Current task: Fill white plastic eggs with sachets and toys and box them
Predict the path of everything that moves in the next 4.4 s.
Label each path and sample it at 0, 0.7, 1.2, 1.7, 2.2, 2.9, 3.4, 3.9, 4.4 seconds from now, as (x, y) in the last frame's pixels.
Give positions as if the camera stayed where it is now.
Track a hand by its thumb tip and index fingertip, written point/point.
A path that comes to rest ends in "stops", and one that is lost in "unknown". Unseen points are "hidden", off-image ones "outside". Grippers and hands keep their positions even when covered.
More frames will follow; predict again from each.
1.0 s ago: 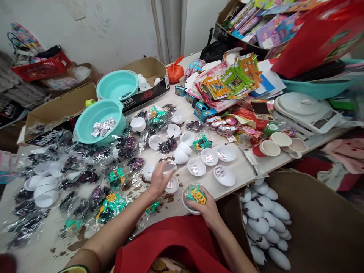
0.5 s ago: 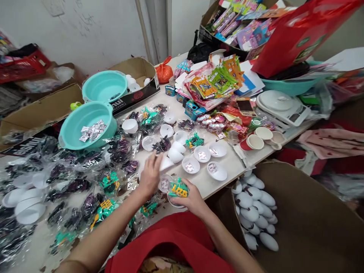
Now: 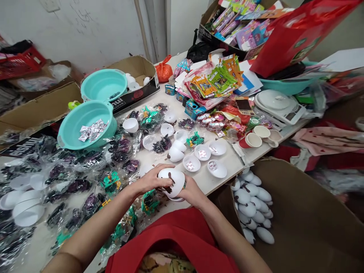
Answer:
white egg bottom half: (177, 198) (180, 185) (182, 182) (182, 183) (181, 182) (182, 182) (181, 178) (179, 176) (181, 181)
white egg top with brown crack: (171, 181) (167, 174) (167, 179) (168, 180) (166, 180) (168, 179) (165, 177) (166, 176) (165, 182)
left hand: (171, 183)/(172, 165) (170, 182)/(170, 163) (171, 185)/(169, 167) (173, 183)/(171, 169) (171, 176)/(169, 169) (172, 180)/(170, 167) (171, 176)/(168, 166) (168, 168)/(166, 167) (170, 168)/(166, 174)
right hand: (168, 192)/(169, 176) (179, 185)/(173, 167) (169, 198)/(175, 165) (167, 201)/(174, 166) (168, 200)/(172, 164) (176, 179)/(173, 165) (172, 187)/(173, 164) (175, 171)/(175, 160) (171, 192)/(175, 170)

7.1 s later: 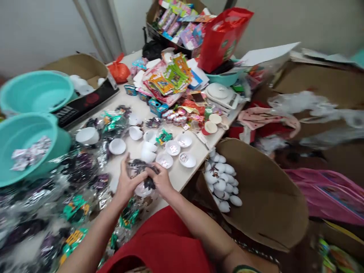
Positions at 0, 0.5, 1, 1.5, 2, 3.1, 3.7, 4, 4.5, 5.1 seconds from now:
bagged dark toy: (142, 174) (136, 189) (133, 210) (144, 185) (143, 181) (166, 177) (164, 169) (164, 167) hidden hidden
white egg bottom half with sachet: (143, 190) (143, 190) (143, 190) (148, 186) (147, 177) (164, 185) (162, 179) (162, 177) (154, 189) (157, 174)
white egg top with brown crack: (147, 155) (147, 155) (147, 155) (147, 155) (147, 155) (146, 155) (133, 158) (126, 156) (147, 177) (146, 180)
white egg top with dinosaur eye: (150, 147) (150, 147) (150, 147) (150, 147) (150, 147) (150, 147) (140, 154) (140, 153) (137, 149) (137, 149)
left hand: (142, 168)/(130, 157) (140, 181)/(137, 187) (138, 197)/(136, 201) (141, 175)/(141, 176) (147, 177)/(143, 176) (152, 161)/(141, 150) (134, 158)/(128, 151) (127, 151)/(124, 149) (143, 175)/(142, 163) (142, 182)/(144, 166)
right hand: (146, 166)/(146, 163) (142, 169)/(137, 177) unknown

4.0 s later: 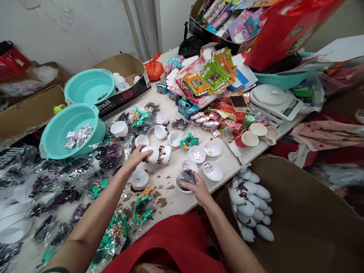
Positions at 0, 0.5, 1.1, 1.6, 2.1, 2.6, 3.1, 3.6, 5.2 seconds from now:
white egg bottom half with sachet: (184, 187) (174, 196) (180, 184) (180, 184) (178, 183) (178, 182) (173, 179) (179, 199) hidden
white egg top with brown crack: (150, 154) (168, 181) (166, 185) (165, 183) (163, 180) (164, 181) (165, 176) (168, 197) hidden
bagged green and yellow toy: (189, 141) (189, 141) (189, 141) (189, 141) (189, 141) (189, 141) (189, 141) (189, 141) (188, 176)
left hand: (153, 151)/(149, 148) (167, 181)/(166, 167) (165, 190)/(168, 172) (165, 193)/(166, 173) (166, 182)/(162, 167) (165, 172)/(162, 172) (166, 162)/(165, 164) (169, 185)/(166, 186) (198, 190)/(191, 174)
right hand: (181, 182)/(184, 174) (166, 189)/(167, 177) (172, 196)/(170, 171) (173, 190)/(172, 170) (175, 184)/(176, 167) (165, 194)/(173, 169) (177, 169)/(173, 171) (172, 199)/(177, 187) (199, 171)/(198, 172)

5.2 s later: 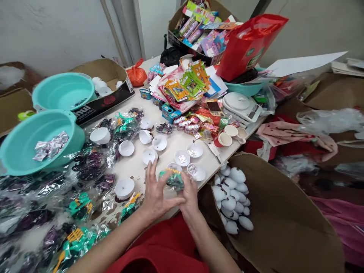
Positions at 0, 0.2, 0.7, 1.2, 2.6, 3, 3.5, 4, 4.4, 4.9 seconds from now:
bagged green and yellow toy: (172, 178) (163, 185) (161, 191) (173, 191) (162, 188) (156, 188) (146, 191) (150, 191) (153, 184) (163, 168)
left hand: (180, 191)/(173, 176) (166, 177)/(161, 177) (164, 180)/(163, 179) (177, 186)/(179, 185) (166, 188)/(159, 173) (157, 177)/(154, 172) (146, 181)/(144, 182) (156, 193)/(151, 181) (162, 185)/(157, 178) (169, 166)/(165, 165)
right hand: (180, 173)/(180, 173) (174, 176)/(172, 176) (170, 178)/(166, 180) (180, 180)/(175, 179) (169, 173)/(166, 178) (164, 175)/(158, 177) (146, 205)/(160, 177) (146, 212)/(148, 203) (149, 200)/(151, 187) (165, 188)/(179, 170)

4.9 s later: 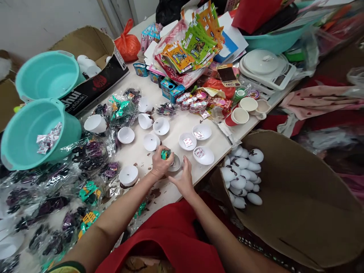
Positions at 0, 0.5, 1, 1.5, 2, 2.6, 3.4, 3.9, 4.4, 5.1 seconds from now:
white egg top with dinosaur eye: (151, 142) (151, 142) (151, 142) (151, 142) (151, 142) (151, 142) (152, 141) (153, 152) (158, 162) (164, 174)
bagged green and yellow toy: (166, 155) (166, 164) (160, 165) (157, 186) (153, 181) (159, 178) (180, 165) (182, 168) (177, 168) (177, 180)
white egg bottom half with sachet: (174, 162) (172, 166) (165, 170) (162, 186) (161, 178) (165, 178) (174, 174) (176, 178) (177, 179) (179, 185)
left hand: (171, 153)/(167, 151) (174, 162)/(171, 165) (163, 162)/(158, 149) (165, 189)/(164, 186) (158, 178)/(158, 178) (167, 176)/(161, 169) (159, 147)/(154, 143) (147, 142)/(145, 143) (163, 166)/(160, 150) (166, 177)/(165, 160)
right hand: (170, 175)/(183, 155) (164, 181)/(164, 158) (155, 177)/(161, 158) (153, 210)/(148, 166) (149, 194)/(154, 159) (154, 187)/(159, 153) (171, 172)/(178, 158) (172, 174)/(180, 163) (170, 175)/(177, 165) (180, 181)/(171, 163)

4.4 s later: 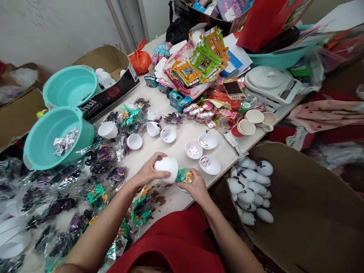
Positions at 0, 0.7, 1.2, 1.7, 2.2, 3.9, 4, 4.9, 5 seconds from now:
white egg top with dinosaur eye: (166, 169) (172, 181) (176, 182) (170, 186) (167, 191) hidden hidden hidden hidden
bagged green and yellow toy: (184, 176) (185, 188) hidden hidden hidden hidden hidden hidden hidden
white egg bottom half with sachet: (185, 187) (188, 192) (192, 183) (187, 187) (183, 191) hidden hidden hidden hidden
bagged dark purple toy: (104, 155) (104, 155) (104, 155) (104, 155) (104, 155) (118, 154) (122, 155) (181, 189) (183, 194)
left hand: (171, 173)/(168, 157) (175, 184)/(173, 167) unknown
right hand: (177, 183)/(184, 173) (189, 189)/(178, 170) (179, 197)/(183, 169) (175, 205)/(179, 170) (173, 205)/(172, 173) (255, 190)/(257, 190) (237, 187)/(244, 181) (178, 171)/(174, 176) (180, 174)/(175, 178)

